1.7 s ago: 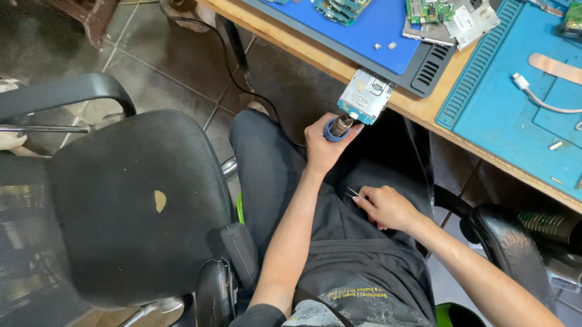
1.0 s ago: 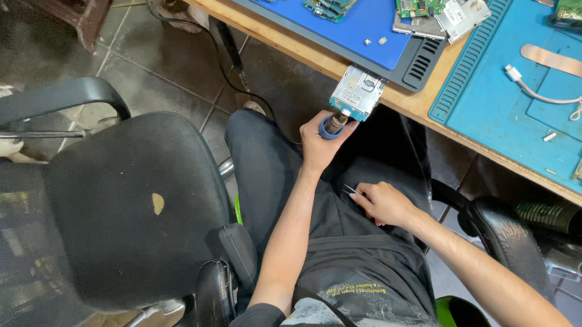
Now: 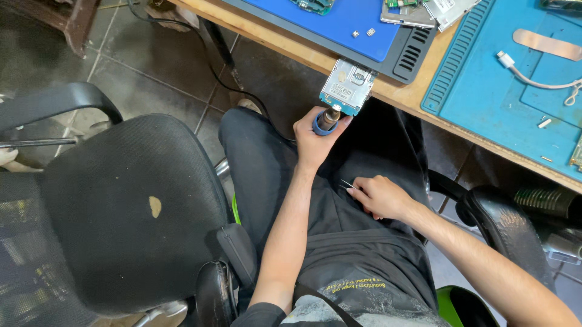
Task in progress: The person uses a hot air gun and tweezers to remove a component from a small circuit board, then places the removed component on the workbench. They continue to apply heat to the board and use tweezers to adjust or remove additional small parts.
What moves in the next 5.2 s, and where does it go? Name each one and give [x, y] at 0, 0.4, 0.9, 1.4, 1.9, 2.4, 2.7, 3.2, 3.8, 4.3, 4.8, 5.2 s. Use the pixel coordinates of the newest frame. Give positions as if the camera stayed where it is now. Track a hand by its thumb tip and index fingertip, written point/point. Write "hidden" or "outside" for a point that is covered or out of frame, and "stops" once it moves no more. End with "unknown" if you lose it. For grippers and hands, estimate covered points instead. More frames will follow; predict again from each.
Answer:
metal tweezers: [351, 187] [351, 188] [352, 188] [351, 187] [352, 184] [337, 188] [341, 178] [326, 162] [325, 159] [327, 160] stops
right hand: [352, 190]/[358, 200] [351, 191]/[357, 200] [352, 191]/[356, 200] [352, 191]/[356, 200] [353, 186]/[357, 197] [343, 193]/[328, 193] [339, 171]/[326, 177] [327, 151]/[315, 160] [322, 144]/[317, 156] [321, 146]/[319, 158] stops

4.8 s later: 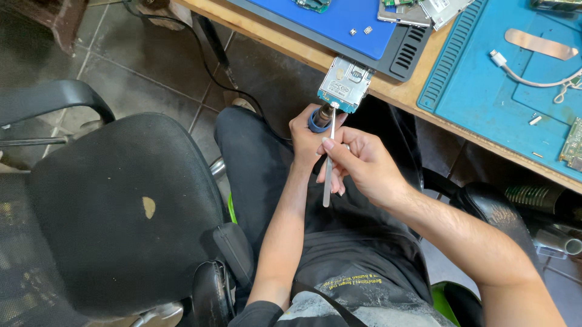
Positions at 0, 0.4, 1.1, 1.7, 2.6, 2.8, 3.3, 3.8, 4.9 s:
metal tweezers: [329, 157] [330, 158] [328, 157] [360, 235] [346, 196] [325, 187] [297, 181] [334, 172] [379, 140]
right hand: [323, 141]/[321, 155] [325, 141]/[321, 153] [322, 140]/[321, 154] [351, 241]/[359, 243] [353, 214]/[352, 223] [335, 194]/[325, 207] [310, 194]/[298, 206] [331, 181]/[323, 185] [376, 142]/[368, 138]

